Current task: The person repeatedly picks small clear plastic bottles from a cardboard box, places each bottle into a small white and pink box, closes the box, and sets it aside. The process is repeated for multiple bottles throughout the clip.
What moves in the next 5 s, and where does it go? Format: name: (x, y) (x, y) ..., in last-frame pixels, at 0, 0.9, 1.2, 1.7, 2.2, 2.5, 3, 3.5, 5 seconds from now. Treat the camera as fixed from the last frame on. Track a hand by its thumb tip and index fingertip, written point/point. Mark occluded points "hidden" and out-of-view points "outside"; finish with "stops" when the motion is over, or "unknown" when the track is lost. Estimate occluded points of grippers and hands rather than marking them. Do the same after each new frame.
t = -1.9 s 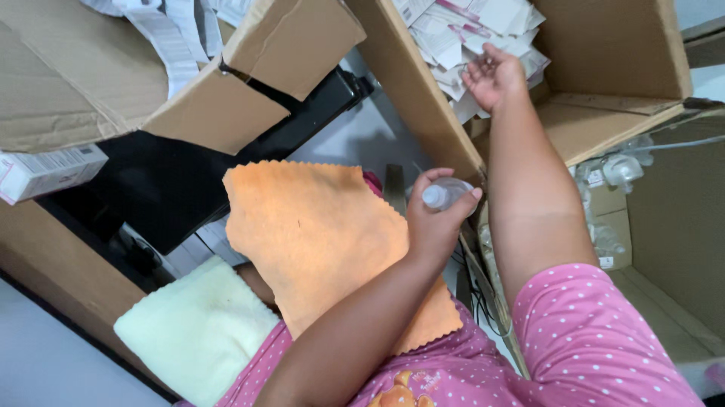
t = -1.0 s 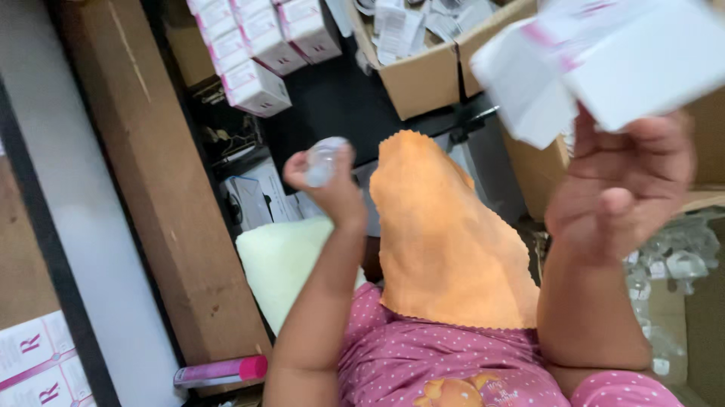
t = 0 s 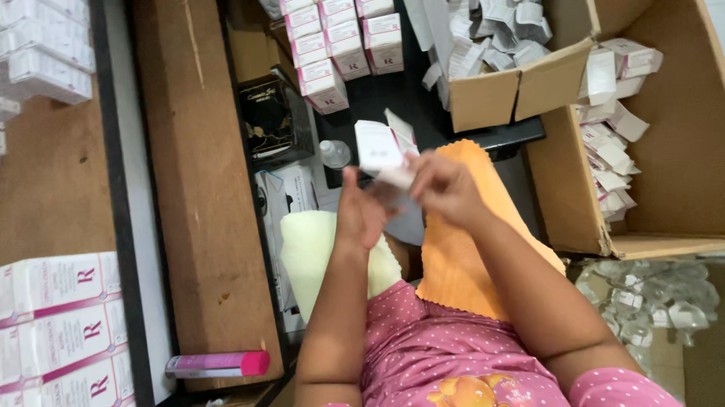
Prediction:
white and pink medicine box: (385, 153) (364, 196) (361, 198) (370, 191) (365, 188) (369, 191) (364, 189) (360, 193) (367, 187)
left hand: (346, 177)/(363, 168) (350, 194)/(369, 172) (338, 194)/(367, 178) (338, 191)/(369, 170) (348, 203)/(372, 176) (356, 206)/(372, 178) (350, 204)/(365, 173) (343, 208)/(368, 177) (347, 200)/(380, 175)
right hand: (418, 192)/(422, 196) (394, 227)/(402, 221) (393, 237)/(404, 209) (387, 234)/(396, 212) (386, 240)/(384, 212) (396, 241)/(390, 204) (403, 227)/(413, 218) (401, 245)/(404, 220) (400, 233)/(402, 218)

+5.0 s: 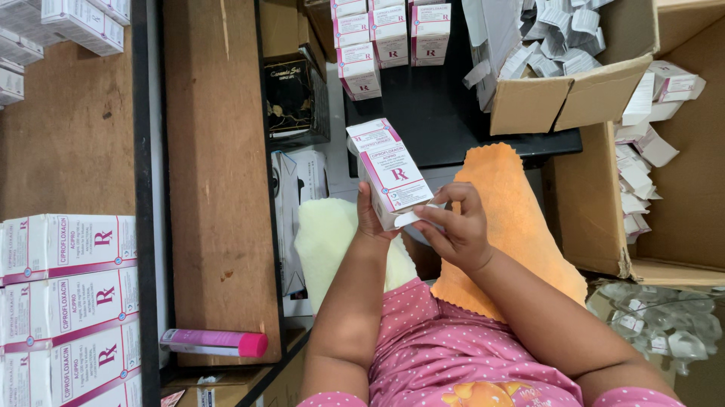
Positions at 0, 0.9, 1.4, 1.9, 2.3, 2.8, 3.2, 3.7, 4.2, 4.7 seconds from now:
clear plastic bottle: (363, 137) (363, 137) (363, 137) (363, 137) (363, 137) (379, 125) (380, 148) (417, 153) (436, 147) (435, 140)
white and pink medicine box: (389, 172) (400, 158) (419, 133) (431, 75) stops
folded paper leaflet: hidden hidden hidden hidden hidden outside (456, 120) (454, 121) (455, 135) (468, 136)
left hand: (359, 183)/(394, 161) (431, 180)/(374, 153) (440, 181)/(385, 145) (412, 155)/(365, 140) (401, 145)/(351, 135) (399, 126)/(360, 122) (369, 170)/(385, 137) (407, 175)/(410, 139) (435, 176)/(393, 136) (455, 171)/(409, 127)
right hand: (415, 223)/(421, 208) (442, 191)/(454, 148) (423, 155)/(434, 117) (501, 73)/(512, 55) (523, 22)/outside outside (503, 110)/(522, 112) (481, 124)/(496, 124) (442, 180)/(461, 135) (455, 147)/(457, 119)

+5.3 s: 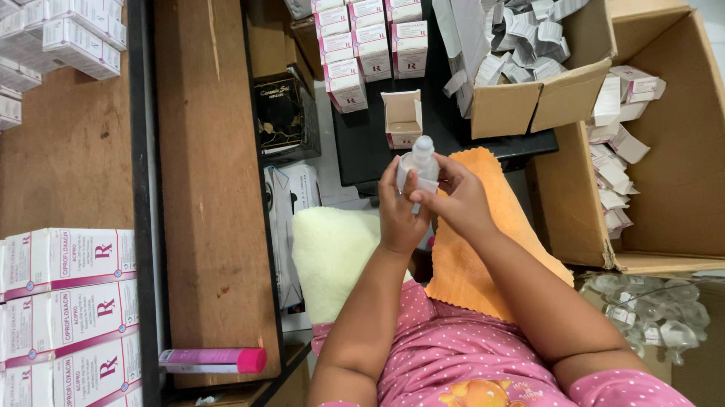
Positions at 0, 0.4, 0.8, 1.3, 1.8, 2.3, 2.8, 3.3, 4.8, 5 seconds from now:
clear plastic bottle: (419, 167) (444, 157) (448, 158) (410, 124) (407, 138) (409, 136) (410, 133) (410, 137) hidden hidden
white and pink medicine box: (402, 119) (402, 119) (390, 129) (395, 143) (403, 141) (403, 139) (402, 139) (404, 141) stops
folded paper leaflet: (417, 181) (439, 165) (443, 165) (408, 137) hidden hidden hidden hidden hidden hidden
left hand: (431, 192)/(411, 169) (397, 175)/(391, 143) (397, 155)/(372, 118) (408, 181)/(382, 142) (415, 180)/(387, 143) (420, 180)/(386, 144) (414, 183)/(391, 145) (413, 184)/(394, 148) (407, 169)/(400, 155) (406, 168)/(396, 161)
right hand: (418, 195)/(425, 157) (457, 165)/(443, 156) (459, 168)/(445, 153) (404, 145)/(423, 107) (400, 153)/(416, 119) (392, 150)/(419, 120) (399, 152)/(421, 118) (401, 163)/(426, 124) (422, 155)/(411, 136) (421, 158)/(412, 138)

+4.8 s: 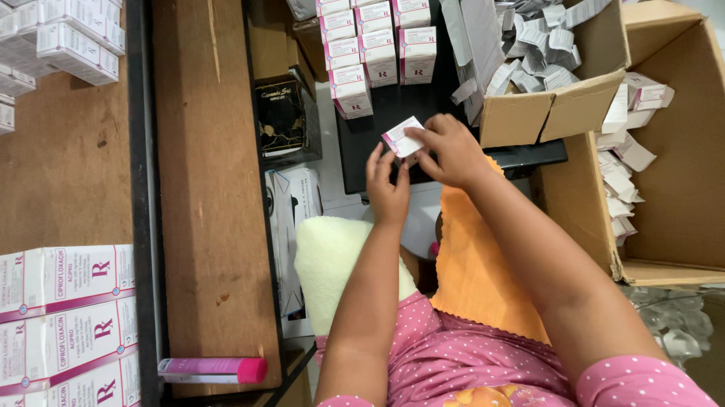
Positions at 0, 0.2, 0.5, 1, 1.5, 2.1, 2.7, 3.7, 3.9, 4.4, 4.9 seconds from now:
white and pink medicine box: (404, 140) (404, 142) (403, 143) (405, 141) (404, 104) (364, 80) (594, 125) stops
left hand: (406, 166)/(398, 151) (405, 165)/(394, 157) (402, 165)/(388, 147) (403, 162)/(403, 150) (408, 167)/(389, 152) (395, 177)/(386, 169) (417, 196)/(408, 187) (676, 327)/(679, 316) (680, 328)/(683, 318) (678, 328)/(681, 317) (684, 329)/(695, 310)
right hand: (421, 151)/(410, 132) (420, 155)/(411, 134) (421, 152)/(414, 141) (425, 158)/(420, 144) (409, 121)/(412, 112) (377, 110)/(366, 96) (638, 226)/(640, 208) outside outside outside outside

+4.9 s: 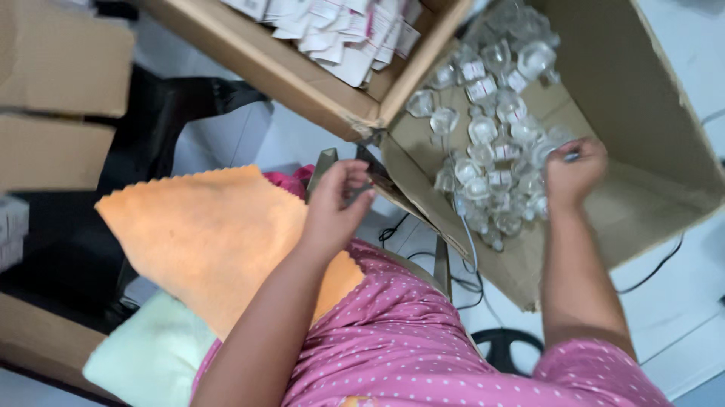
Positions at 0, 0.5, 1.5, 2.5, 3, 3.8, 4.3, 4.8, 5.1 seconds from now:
clear plastic bottle: (552, 153) (233, 197) (157, 171) outside outside stops
white and pink medicine box: hidden hidden hidden (81, 344) (113, 313) (50, 387) (103, 315) (67, 367) (64, 362)
left hand: (374, 191)/(365, 162) (343, 190)/(295, 144) (287, 170)/(243, 135) (53, 315)/(16, 354) (68, 308)/(27, 345) outside (137, 357)/(4, 382) (117, 355)/outside (114, 352)/outside
right hand: (561, 151)/(564, 148) (311, 73)/(311, 68) (319, 5)/(320, 7) (97, 313)/(78, 293) (122, 288)/(110, 267) (115, 292)/(103, 275) (119, 293)/(96, 255) (61, 379)/(23, 366) (75, 378)/(28, 370)

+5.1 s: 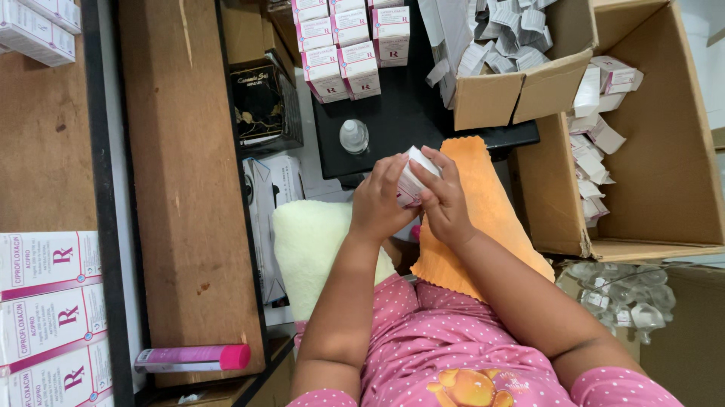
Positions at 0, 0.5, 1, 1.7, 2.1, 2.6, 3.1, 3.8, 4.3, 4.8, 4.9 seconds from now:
clear plastic bottle: (353, 136) (353, 136) (353, 136) (353, 136) (353, 136) (353, 136) (354, 160) (334, 167) (385, 186) (468, 203) (472, 201)
white and pink medicine box: (415, 177) (403, 178) (420, 184) (410, 165) (408, 158) (408, 127) (409, 140) stops
folded paper leaflet: hidden hidden hidden hidden hidden hidden hidden hidden (513, 49) (511, 130) (497, 132)
left hand: (424, 199)/(404, 159) (413, 191)/(393, 152) (418, 222)/(402, 153) (383, 169)/(386, 148) (384, 166)/(381, 146) (368, 163)/(353, 154) (373, 173)/(327, 155) (350, 173)/(316, 176) (396, 193)/(353, 185) (473, 204)/(452, 165) (474, 204)/(453, 162)
right hand: (420, 190)/(413, 164) (409, 190)/(412, 169) (447, 146)/(435, 153) (426, 158)/(424, 130) (435, 143)/(426, 130) (428, 107)/(429, 120) (513, 79)/(522, 76) (516, 81)/(507, 64) (523, 46)/(538, 38) (548, 131)/(540, 128) (535, 140)/(546, 131)

